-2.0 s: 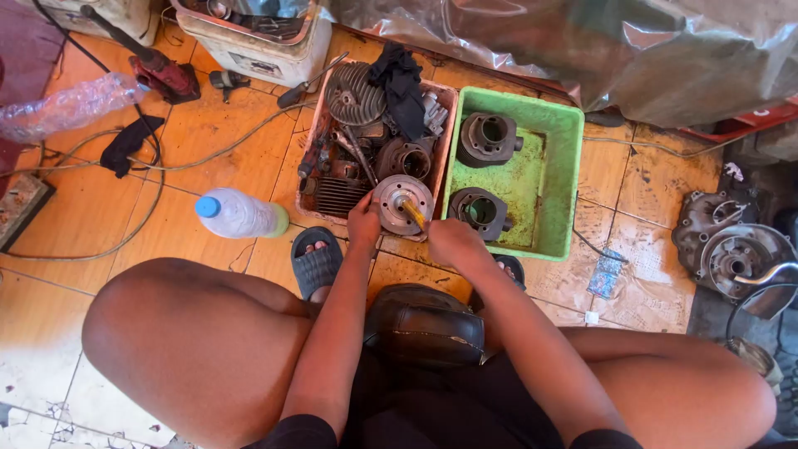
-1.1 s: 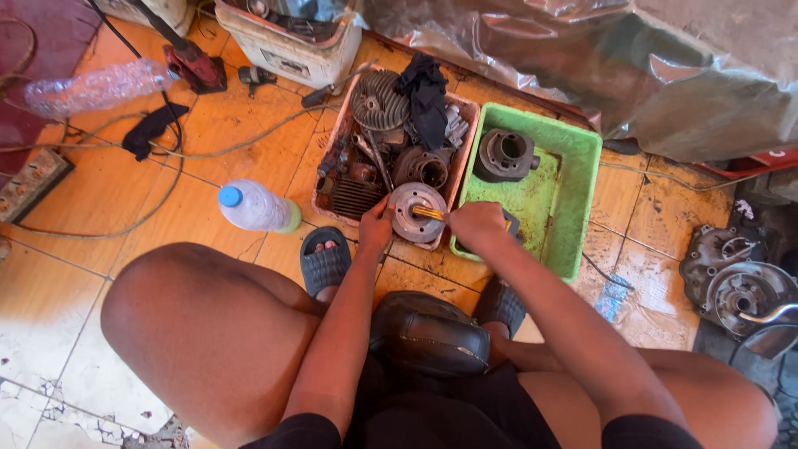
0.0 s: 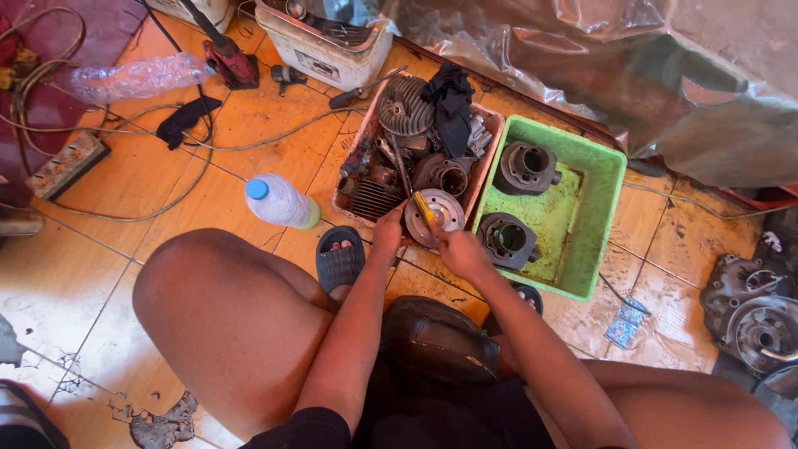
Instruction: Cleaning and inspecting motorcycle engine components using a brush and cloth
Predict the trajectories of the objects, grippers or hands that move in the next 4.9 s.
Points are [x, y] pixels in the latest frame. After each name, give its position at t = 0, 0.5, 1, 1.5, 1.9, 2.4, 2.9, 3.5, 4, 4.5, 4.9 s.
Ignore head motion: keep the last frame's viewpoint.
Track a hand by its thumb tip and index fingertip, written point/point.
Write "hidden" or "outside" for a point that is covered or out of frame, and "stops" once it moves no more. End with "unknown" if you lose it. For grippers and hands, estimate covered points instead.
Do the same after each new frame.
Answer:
yellow wire brush: [428, 217] [424, 213] [451, 207] [427, 221] [449, 207] [449, 215] [433, 214] [428, 234] [435, 249] [424, 236] [423, 208]
left hand: [398, 207]/[406, 200] [388, 203]/[406, 209] [384, 203]/[405, 211] [382, 200]/[404, 210] [378, 202]/[404, 212] [381, 202]/[405, 211] [382, 203]/[405, 207] [370, 203]/[402, 210] [367, 202]/[403, 210] [368, 203]/[404, 211] [375, 200]/[405, 209]
right hand: [441, 245]/[434, 241] [437, 247]/[433, 247] [459, 233]/[452, 218] [437, 252]/[436, 251] [443, 246]/[448, 247] [447, 256]/[449, 252] [435, 249]/[434, 244] [444, 261]/[436, 254] [453, 280]/[443, 261] [435, 277]/[427, 254] [430, 246]/[431, 231]

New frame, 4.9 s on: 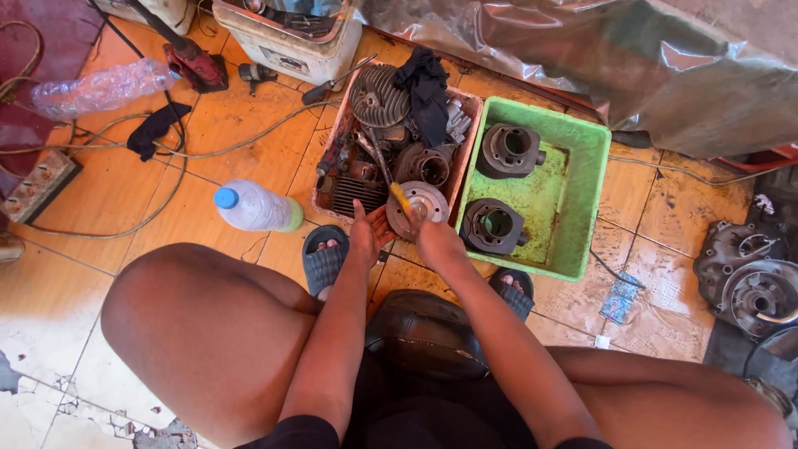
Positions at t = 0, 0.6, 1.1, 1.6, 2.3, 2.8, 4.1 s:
yellow wire brush: [404, 203] [425, 216] [395, 216] [461, 220] [438, 222] [439, 211] [435, 208]
left hand: [355, 199]/[388, 205] [377, 202]/[389, 206] [365, 200]/[389, 207] [392, 205]/[389, 209] [406, 207]/[387, 206] stops
right hand: [414, 242]/[415, 226] [436, 253]/[440, 257] [411, 253]/[405, 224] [468, 253]/[468, 225] [449, 257]/[444, 229] [443, 250]/[441, 228] [434, 252]/[436, 237]

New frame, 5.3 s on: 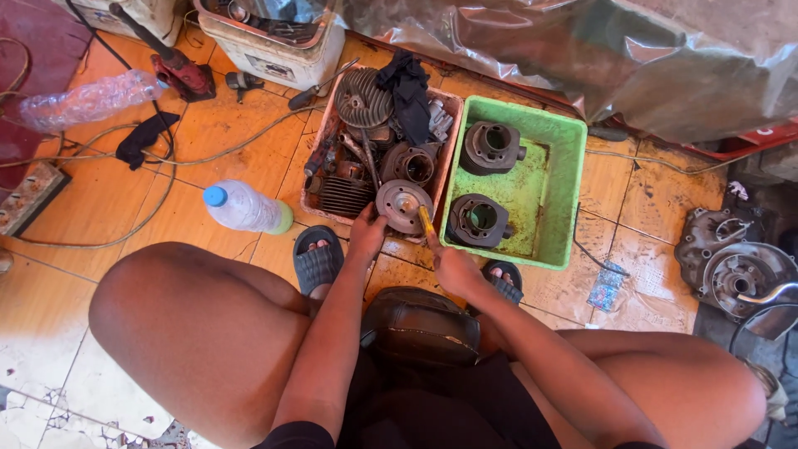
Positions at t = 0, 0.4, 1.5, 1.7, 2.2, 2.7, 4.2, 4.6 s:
yellow wire brush: [428, 227] [418, 200] [434, 215] [403, 222] [411, 195] [434, 215] [521, 151] [464, 195]
round finned cylinder head: [404, 207] [402, 207] [404, 203] [405, 203] [402, 206] [404, 206] [422, 202] [418, 204]
left hand: [388, 212]/[372, 200] [381, 208]/[373, 204] [370, 212]/[367, 194] [355, 205]/[347, 189] [354, 214]/[350, 200] [406, 229]/[402, 209] [426, 198]/[418, 197] [408, 197]/[406, 196]
right hand: [438, 261]/[433, 237] [426, 229]/[423, 206] [452, 241]/[440, 220] [422, 259]/[413, 247] [425, 226]/[415, 203] [440, 245]/[436, 230] [527, 191]/[524, 161] [480, 235]/[467, 196]

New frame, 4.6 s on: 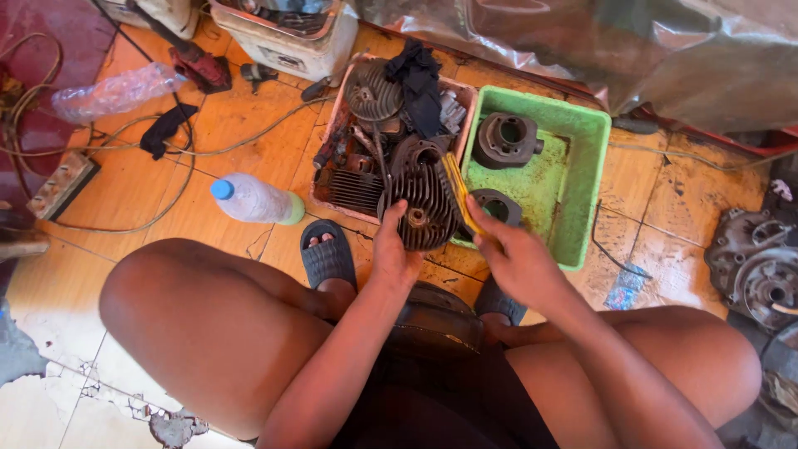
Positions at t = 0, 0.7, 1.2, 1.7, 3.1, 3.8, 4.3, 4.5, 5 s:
yellow wire brush: [464, 201] [421, 157] [442, 191] [434, 195] [429, 180] [436, 170] [438, 182] [443, 156] [433, 148]
round finned cylinder head: [420, 207] [401, 146] [407, 157] [413, 163] [394, 163] [391, 161] [398, 165] [405, 164] [407, 161]
left hand: [409, 200]/[409, 198] [377, 153]/[370, 167] [389, 155]/[393, 162] [393, 160]/[396, 161] [391, 168]/[386, 170] [395, 165]/[386, 166] [401, 186]/[389, 182] [410, 193]/[395, 184] [421, 196]/[404, 177]
right hand: [479, 243]/[467, 202] [450, 227]/[436, 174] [483, 239]/[452, 196] [472, 230]/[462, 233] [434, 219]/[426, 190] [451, 206]/[437, 177] [452, 222]/[441, 196] [454, 206]/[442, 168] [444, 195]/[435, 171]

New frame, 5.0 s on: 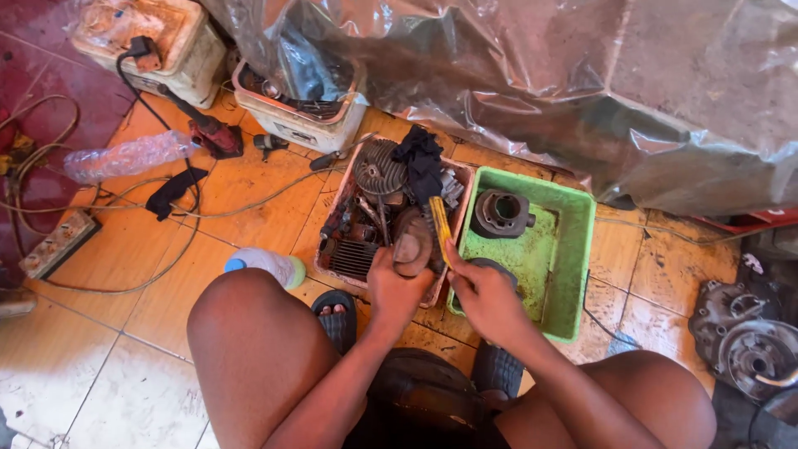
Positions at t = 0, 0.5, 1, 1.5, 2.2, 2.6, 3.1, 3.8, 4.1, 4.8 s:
yellow wire brush: [444, 234] [446, 249] [454, 252] [459, 273] [460, 255] [470, 269] [468, 236] [461, 247] [452, 261] [508, 253]
round finned cylinder head: [416, 241] [416, 241] [423, 248] [434, 265] [425, 257] [420, 242] [414, 242] [404, 220] [398, 224] [424, 250]
left hand: [429, 275]/[413, 255] [425, 268]/[410, 254] [429, 272]/[416, 252] [440, 283]/[427, 258] [431, 263]/[423, 254] [390, 250]/[400, 239] [393, 256]/[385, 263] [394, 241]/[389, 228] [384, 239]/[378, 231] [394, 272]/[391, 229]
right hand: [454, 279]/[445, 255] [459, 295]/[442, 283] [474, 298]/[463, 289] [487, 312]/[476, 312] [478, 302]/[464, 291] [468, 321]/[476, 272] [466, 284]/[472, 241] [458, 291]/[463, 252] [454, 314]/[457, 270] [527, 295]/[513, 260]

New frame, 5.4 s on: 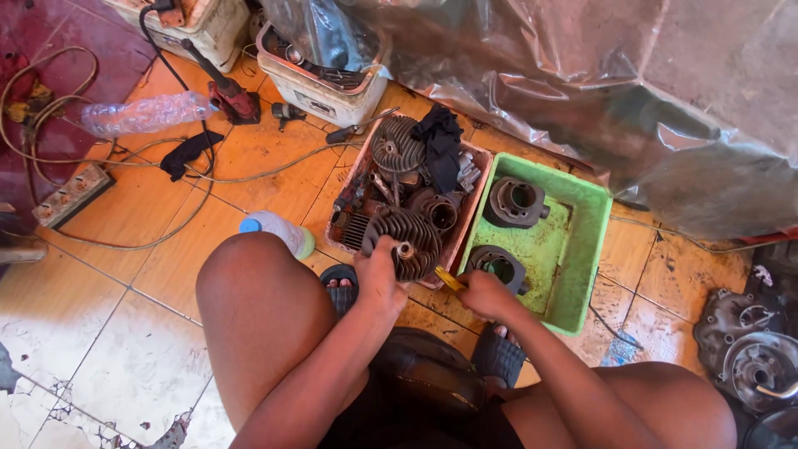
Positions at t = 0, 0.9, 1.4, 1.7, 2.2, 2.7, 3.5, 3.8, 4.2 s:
yellow wire brush: [450, 281] [458, 218] [471, 233] [495, 217] [503, 190] [496, 194] [499, 219] [495, 222] [486, 222]
round finned cylinder head: [403, 244] [422, 226] [426, 228] [445, 230] [444, 206] [449, 202] [441, 203] [443, 212] [432, 203]
left hand: [397, 239]/[375, 242] [418, 239]/[402, 228] [422, 241]/[407, 225] [443, 244]/[428, 227] [444, 233]/[424, 206] [451, 224]/[428, 197] [446, 223]/[427, 199] [446, 229]/[426, 209] [433, 218]/[416, 200]
right hand: [457, 294]/[455, 284] [465, 270]/[451, 235] [480, 284]/[472, 257] [497, 261]/[493, 229] [500, 266]/[488, 219] [504, 251]/[495, 216] [539, 277]/[519, 255] [526, 272]/[515, 269] [510, 276]/[490, 242]

